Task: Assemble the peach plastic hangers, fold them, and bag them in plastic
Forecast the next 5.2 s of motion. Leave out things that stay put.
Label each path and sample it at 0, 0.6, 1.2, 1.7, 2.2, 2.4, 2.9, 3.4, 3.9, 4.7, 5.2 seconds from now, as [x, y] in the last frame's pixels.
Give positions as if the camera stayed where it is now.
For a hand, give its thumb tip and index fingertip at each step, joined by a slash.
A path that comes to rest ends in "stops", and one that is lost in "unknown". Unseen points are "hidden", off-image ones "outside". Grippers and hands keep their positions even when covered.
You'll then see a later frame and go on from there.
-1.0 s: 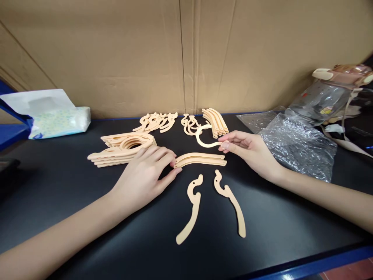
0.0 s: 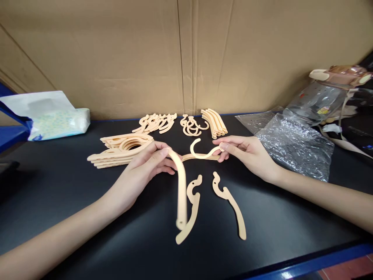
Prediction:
peach plastic hanger hook: [195, 153] [203, 140] [204, 139] [202, 139] [202, 141] [202, 143] [204, 140] [196, 152] [199, 141] [205, 139] [205, 141]
peach curved hanger arm: [182, 183] [167, 175] [181, 167] [180, 168] [175, 168] [173, 171] [170, 171] [169, 171] [171, 173] [173, 171] [174, 170]
left hand: [170, 148]/[172, 153] [184, 165]/[187, 169] [194, 166]/[187, 180] [196, 172]/[195, 178] [197, 172]/[198, 179] [198, 174]/[199, 179] [197, 170]/[192, 178] [195, 169]/[192, 176] [196, 171]/[192, 179] [196, 169]/[197, 179] [196, 168]/[195, 179]
right hand: [220, 144]/[213, 144] [218, 149]/[215, 144] [201, 169]/[205, 161] [200, 170]/[205, 164] [202, 172]/[207, 168] [203, 172]/[205, 172] [202, 169]/[201, 165] [203, 167]/[198, 166] [203, 165]/[199, 158] [202, 170]/[198, 164] [202, 172]/[200, 166]

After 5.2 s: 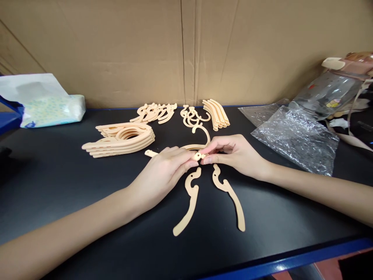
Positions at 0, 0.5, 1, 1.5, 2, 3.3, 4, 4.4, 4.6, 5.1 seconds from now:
peach plastic hanger hook: [206, 131] [200, 141] [205, 133] [208, 131] [194, 117] [186, 129] [190, 131] [192, 135] stops
peach curved hanger arm: [172, 161] [175, 161] [171, 160] [170, 161] [165, 167] [163, 178] [160, 184] [160, 184] [160, 185] [160, 189]
peach curved hanger arm: [196, 146] [196, 146] [196, 146] [196, 146] [196, 146] [215, 157] [216, 159] stops
left hand: [196, 159]/[194, 171] [198, 166]/[198, 173] [198, 166]/[196, 169] [196, 163]/[198, 162] [190, 156]/[189, 152] [189, 147]/[191, 159] [191, 151]/[197, 153] [193, 153]/[199, 155] [193, 154]/[199, 158] [192, 157]/[200, 159]
right hand: [202, 163]/[199, 157] [202, 166]/[199, 160] [202, 167]/[198, 163] [202, 165]/[193, 153] [207, 152]/[203, 142] [207, 146]/[226, 160] [210, 146]/[230, 159] [212, 145]/[232, 159] stops

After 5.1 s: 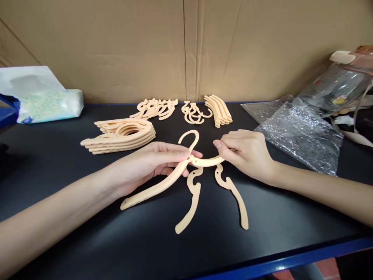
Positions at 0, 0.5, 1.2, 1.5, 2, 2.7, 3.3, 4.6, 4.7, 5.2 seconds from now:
peach plastic hanger hook: [196, 133] [192, 127] [188, 128] [188, 128] [195, 109] [204, 138] [201, 138] [196, 139] stops
peach curved hanger arm: [161, 187] [161, 187] [160, 188] [161, 187] [181, 162] [185, 163] [182, 161] [184, 159] stops
peach curved hanger arm: [220, 159] [220, 160] [220, 158] [220, 156] [223, 143] [235, 150] [225, 141] [199, 137] stops
left hand: [194, 153]/[203, 156] [197, 155]/[202, 154] [198, 157]/[202, 160] [198, 156]/[202, 157] [196, 159]/[190, 153] [190, 171]/[203, 171] [190, 167]/[204, 163] [192, 165]/[205, 157] stops
right hand: [217, 141]/[237, 157] [214, 142]/[235, 158] [211, 141]/[234, 158] [212, 140]/[236, 157] [216, 131]/[237, 145] [222, 128]/[232, 145] [216, 133]/[224, 133] [211, 133]/[205, 130] [210, 134]/[208, 132] [208, 140]/[208, 140]

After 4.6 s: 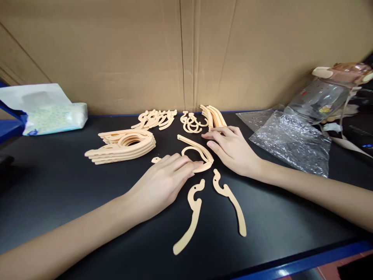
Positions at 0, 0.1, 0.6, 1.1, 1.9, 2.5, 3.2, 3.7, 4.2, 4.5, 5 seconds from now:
peach curved hanger arm: [184, 167] [183, 167] [183, 166] [184, 166] [199, 173] [199, 175] [196, 180] stops
peach curved hanger arm: [198, 145] [197, 145] [197, 145] [196, 144] [203, 140] stops
peach notched hanger end piece: [196, 214] [196, 214] [196, 214] [196, 214] [194, 206] [156, 176] [160, 183] [159, 195] [163, 195] stops
left hand: [191, 173]/[203, 165] [191, 173]/[203, 166] [190, 171]/[203, 165] [191, 173]/[202, 166] [193, 209]/[205, 198] [174, 173]/[168, 179] [168, 178]/[162, 195] [180, 195]/[163, 200] [179, 191]/[167, 201] [177, 191]/[167, 202] [177, 190]/[172, 191]
right hand: [208, 142]/[203, 139] [208, 143]/[206, 141] [206, 149]/[205, 148] [201, 169]/[202, 159] [207, 162]/[204, 163] [204, 175]/[206, 176] [203, 182]/[204, 181] [203, 185]/[207, 179] stops

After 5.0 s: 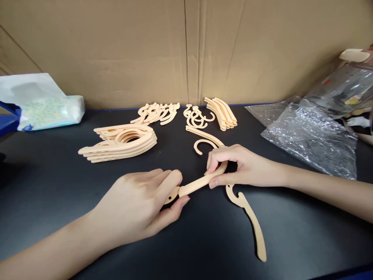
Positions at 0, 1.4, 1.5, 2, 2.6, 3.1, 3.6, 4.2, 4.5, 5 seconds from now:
peach plastic hanger hook: [203, 141] [214, 148] [213, 147] [211, 146] [211, 146] [208, 153] [202, 171] [198, 172] [204, 177] [197, 170]
peach curved hanger arm: [204, 181] [217, 201] [211, 202] [203, 197] [200, 196] [194, 196] [185, 192] [171, 169] [169, 170] [176, 165]
peach curved hanger arm: [208, 136] [221, 149] [220, 149] [219, 149] [218, 149] [214, 158] [212, 181] [205, 197] [207, 195] [200, 189]
peach notched hanger end piece: [163, 200] [189, 183] [185, 184] [179, 175] [187, 180] [187, 180] [187, 180] [180, 160] [181, 159] [188, 158]
peach notched hanger end piece: [247, 206] [247, 206] [247, 206] [247, 206] [247, 206] [247, 206] [247, 206] [247, 206] [247, 206] [264, 183]
left hand: [180, 193]/[175, 194] [172, 204]/[191, 218] [172, 202]/[184, 218] [186, 198]/[190, 156] [182, 195]/[194, 171] [171, 193]/[197, 195] [177, 184]/[197, 178] [178, 170]/[184, 164] [193, 173]/[188, 161] [191, 160]/[199, 160]
right hand: [208, 189]/[214, 180] [214, 146]/[207, 152] [213, 147]/[207, 153] [213, 149]/[206, 152] [215, 149]/[206, 149] [209, 155]/[201, 156] [211, 166]/[199, 169] [211, 196]/[215, 196] [226, 185]/[250, 185] [250, 183]/[252, 185]

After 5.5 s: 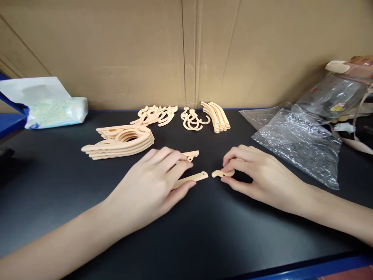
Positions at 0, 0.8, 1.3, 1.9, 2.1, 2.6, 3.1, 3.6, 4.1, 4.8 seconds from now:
peach plastic hanger hook: [185, 166] [179, 162] [177, 160] [184, 155] [184, 155] [188, 153] [186, 152] [188, 156] [190, 155] [194, 158]
peach curved hanger arm: [172, 159] [167, 156] [165, 156] [169, 151] [169, 150] [171, 149] [168, 146] [163, 144] [165, 143] [170, 142]
peach curved hanger arm: [181, 182] [180, 184] [180, 188] [188, 187] [188, 187] [191, 189] [189, 187] [188, 182] [188, 184] [190, 185]
peach notched hanger end piece: [182, 159] [175, 157] [175, 157] [177, 150] [176, 148] [179, 147] [176, 142] [168, 140] [171, 139] [176, 139]
peach notched hanger end piece: [234, 174] [239, 176] [240, 179] [234, 190] [234, 189] [233, 194] [235, 192] [234, 181] [234, 189] [235, 200]
left hand: [191, 176]/[192, 169] [193, 189]/[191, 172] [197, 187]/[197, 188] [203, 192]/[204, 195] [202, 191]/[204, 196] [206, 194]/[201, 201] [203, 190]/[200, 198] [201, 185]/[200, 192] [202, 185]/[201, 195] [204, 191]/[199, 195]
right hand: [224, 176]/[227, 178] [219, 177]/[225, 183] [221, 179]/[213, 178] [222, 192]/[232, 204] [225, 189]/[233, 203] [224, 195]/[233, 206] [228, 196]/[235, 207] [227, 178]/[231, 191] [225, 191]/[232, 200] [218, 210]/[236, 203]

